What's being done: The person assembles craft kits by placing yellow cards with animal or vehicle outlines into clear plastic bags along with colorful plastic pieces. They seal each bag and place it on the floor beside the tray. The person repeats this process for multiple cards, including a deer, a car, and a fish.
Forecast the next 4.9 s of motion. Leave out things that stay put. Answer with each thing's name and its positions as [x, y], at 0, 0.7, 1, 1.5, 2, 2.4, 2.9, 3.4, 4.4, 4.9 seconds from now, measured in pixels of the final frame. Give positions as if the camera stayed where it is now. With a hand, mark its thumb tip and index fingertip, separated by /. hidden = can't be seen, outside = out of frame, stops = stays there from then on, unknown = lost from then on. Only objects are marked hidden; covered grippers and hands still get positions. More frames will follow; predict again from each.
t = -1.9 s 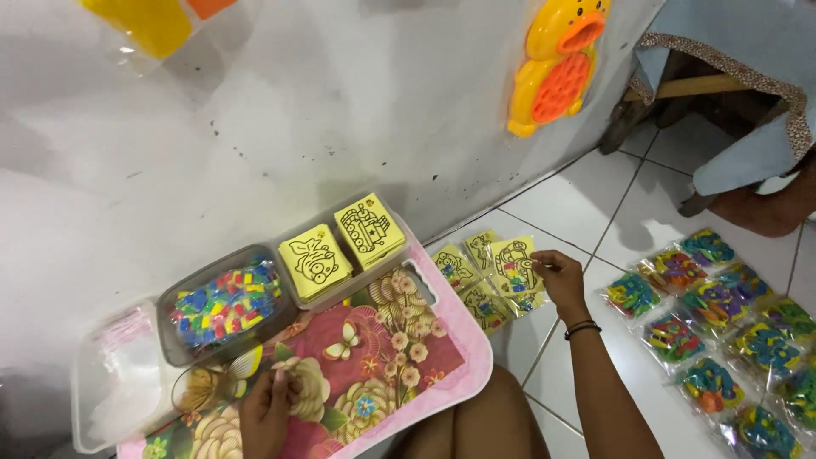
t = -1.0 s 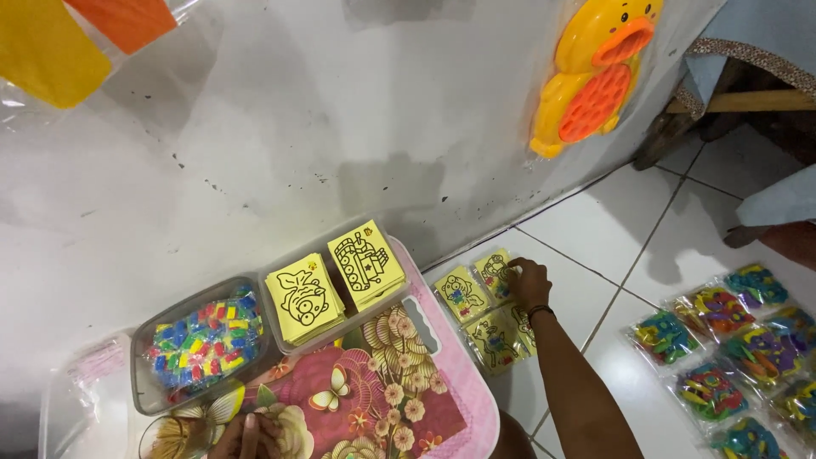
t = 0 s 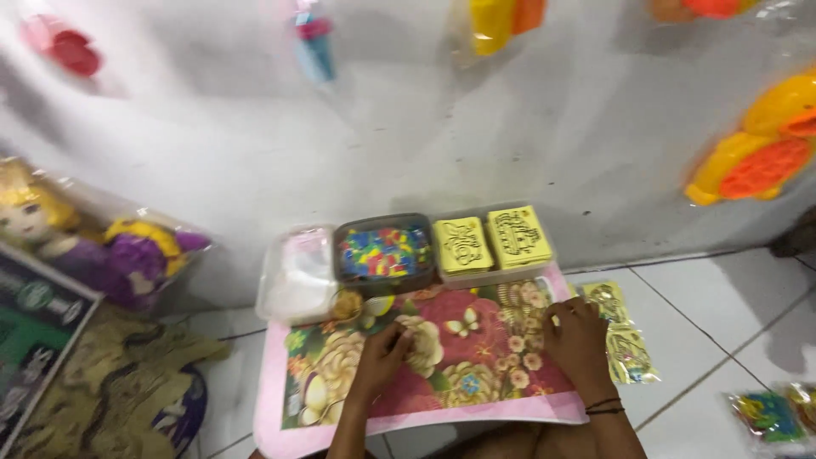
clear plastic bag: hidden hidden hidden hidden [331, 266] [388, 254] [469, 334] [465, 365] [461, 363] [456, 364]
left hand: [409, 335]/[411, 346] [392, 333]/[395, 345] [402, 334]/[404, 344] [410, 342]/[418, 334] [408, 336]/[414, 343] [413, 333]/[413, 354] [440, 325]/[452, 312] [448, 343]/[457, 344] [449, 341]/[457, 345] [455, 345]/[447, 356]
right hand: [549, 323]/[549, 318] [405, 341]/[404, 335] [369, 290]/[368, 286] [349, 294]/[342, 290] [328, 288]/[341, 284] [399, 248]/[401, 239] [497, 328]/[500, 324] [468, 335]/[466, 295] [472, 334]/[475, 294] [478, 330]/[479, 297]

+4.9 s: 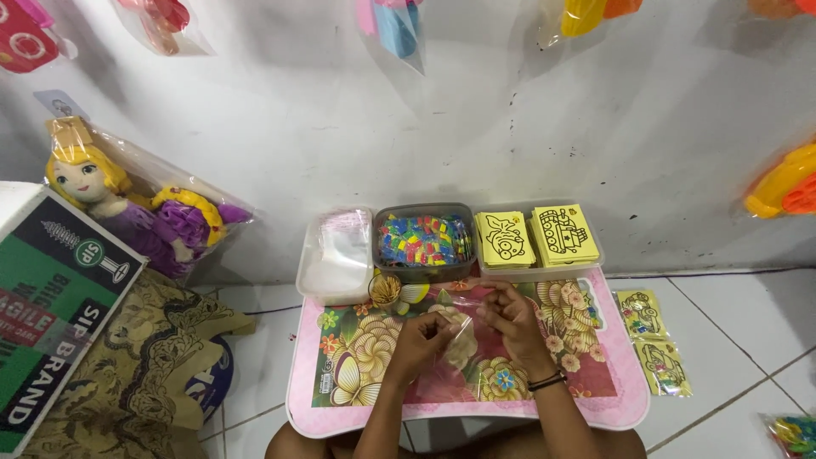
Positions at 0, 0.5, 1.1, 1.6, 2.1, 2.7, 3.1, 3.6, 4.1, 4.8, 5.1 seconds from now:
clear plastic bag: [456, 349] [457, 348] [456, 349] [462, 343] [464, 337] [473, 324] [469, 323] [467, 316] stops
yellow fish outline card: [504, 238] [504, 238] [504, 238] [504, 238] [504, 238] [504, 238] [504, 238] [504, 235] [505, 233] [524, 239] [547, 271]
right hand: [479, 315]/[481, 283] [484, 320]/[484, 310] [472, 319]/[471, 329] [480, 314]/[496, 331] [498, 306]/[497, 314] [529, 286]/[527, 279] [505, 265]/[500, 247] [506, 262]/[503, 251] [510, 254]/[503, 249] [546, 258]/[536, 254] [564, 294]/[576, 285]

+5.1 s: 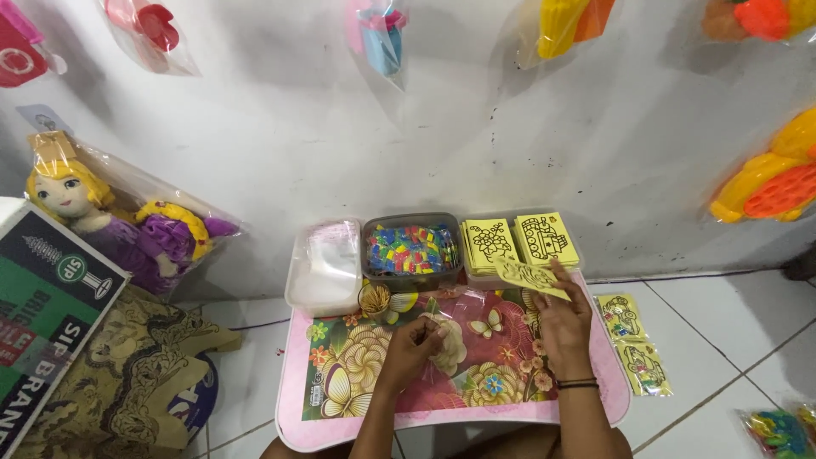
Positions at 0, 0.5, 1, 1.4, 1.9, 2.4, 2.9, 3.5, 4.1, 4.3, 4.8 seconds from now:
clear plastic bag: [453, 324] [453, 339] [450, 357] [448, 363] [453, 362] [451, 322] [451, 336] [459, 328] [472, 328] stops
yellow fish outline card: [530, 277] [508, 292] [490, 312] [488, 325] [499, 330] [507, 316] [496, 325] [485, 319] [466, 327] [468, 326] [459, 323]
left hand: [443, 334]/[442, 339] [450, 343]/[449, 348] [451, 344]/[452, 352] [454, 347]/[456, 351] [456, 352]/[459, 357] [409, 316]/[432, 312] [408, 319]/[438, 327] [445, 337]/[449, 336] [450, 342]/[449, 339] stops
right hand: [547, 298]/[558, 288] [533, 302]/[535, 292] [515, 313]/[514, 295] [510, 318]/[506, 300] [513, 334]/[509, 300] [524, 327]/[525, 320] [500, 334]/[499, 329] [504, 327]/[505, 310] [496, 335]/[503, 316] [492, 331]/[502, 313] [491, 330]/[495, 317]

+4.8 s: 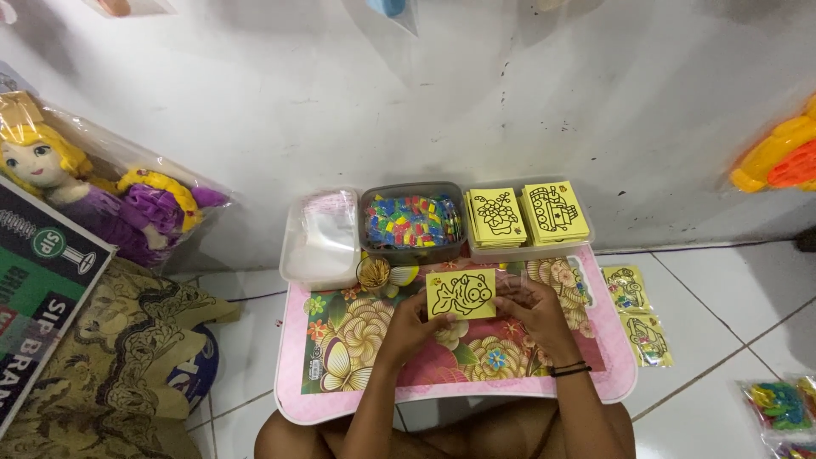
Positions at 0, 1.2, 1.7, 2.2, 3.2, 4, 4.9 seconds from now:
clear plastic bag: [471, 295] [472, 297] [461, 286] [450, 283] [452, 284] [458, 294] [463, 306]
yellow fish outline card: [460, 295] [457, 300] [449, 290] [438, 288] [440, 288] [443, 297] [455, 307]
small packet of colorful pieces: hidden hidden hidden hidden [444, 194] [507, 283] [463, 299]
left hand: [456, 317]/[453, 311] [443, 304]/[444, 318] [433, 296]/[436, 305] [415, 289]/[422, 289] [415, 288]/[424, 289] [424, 295]/[431, 295] [436, 304]/[437, 316]
right hand: [493, 301]/[497, 288] [534, 275]/[526, 277] [541, 272]/[534, 267] [465, 219]/[463, 208] [450, 189]/[447, 183] [524, 281]/[527, 263] [478, 305]/[492, 257]

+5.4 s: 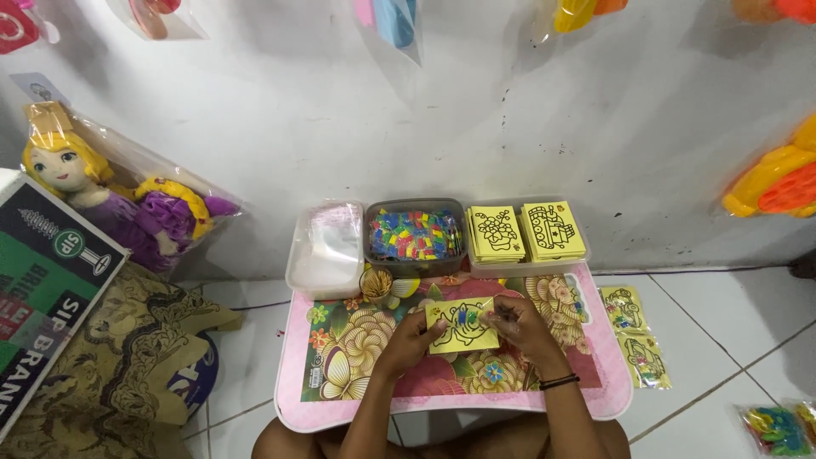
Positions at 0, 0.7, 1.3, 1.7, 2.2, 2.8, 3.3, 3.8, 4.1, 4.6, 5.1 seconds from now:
clear plastic bag: [467, 324] [464, 329] [465, 331] [466, 331] [465, 330] [460, 310] [450, 319] [447, 322] [448, 321] [459, 310] [458, 310]
yellow fish outline card: [462, 325] [460, 329] [461, 331] [462, 331] [460, 330] [450, 312] [443, 322] [442, 326] [442, 324] [449, 313] [447, 311]
small packet of colorful pieces: [465, 317] [457, 322] [454, 321] [455, 319] [451, 319] [436, 304] [421, 306] [426, 305] stops
thin wooden stick: hidden hidden hidden hidden hidden hidden hidden hidden [375, 272] [473, 252] [520, 300]
left hand: [442, 321]/[445, 336] [444, 324]/[442, 340] [446, 324]/[441, 340] [447, 323]/[441, 339] [449, 325]/[440, 343] [425, 306]/[438, 316] [429, 307]/[442, 314] [427, 311]/[442, 319] [427, 312]/[443, 313] [429, 307]/[441, 320] [423, 303]/[438, 315]
right hand: [482, 317]/[491, 324] [478, 327]/[478, 316] [468, 328]/[476, 320] [474, 328]/[474, 321] [464, 329]/[473, 314] [532, 285]/[530, 288] [396, 274]/[399, 277] [382, 279]/[388, 279] [382, 274]/[388, 275] [491, 251]/[493, 249] [537, 299]/[536, 301]

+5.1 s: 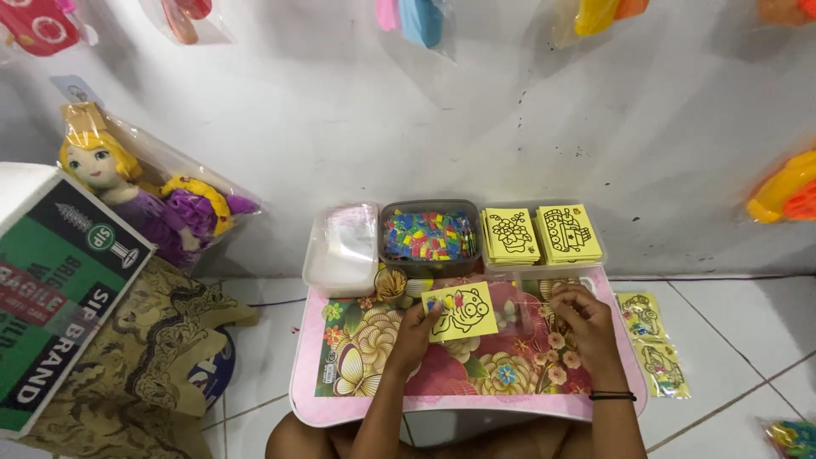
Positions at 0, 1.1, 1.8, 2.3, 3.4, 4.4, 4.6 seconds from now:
clear plastic bag: [472, 311] [469, 307] [465, 305] [465, 305] [476, 333] stops
yellow fish outline card: [460, 312] [461, 308] [457, 307] [459, 307] [476, 336] stops
small packet of colorful pieces: [445, 303] [445, 302] [444, 303] [446, 306] [474, 350] stops
thin wooden stick: [534, 303] [480, 303] hidden hidden hidden hidden hidden
left hand: [436, 304]/[451, 316] [442, 307]/[452, 317] [455, 314]/[453, 312] stops
right hand: [551, 303]/[551, 305] [491, 305]/[489, 302] [539, 278]/[481, 296] [508, 288]/[477, 301] [498, 315]/[499, 288] [492, 315]/[490, 310] [495, 313]/[495, 307]

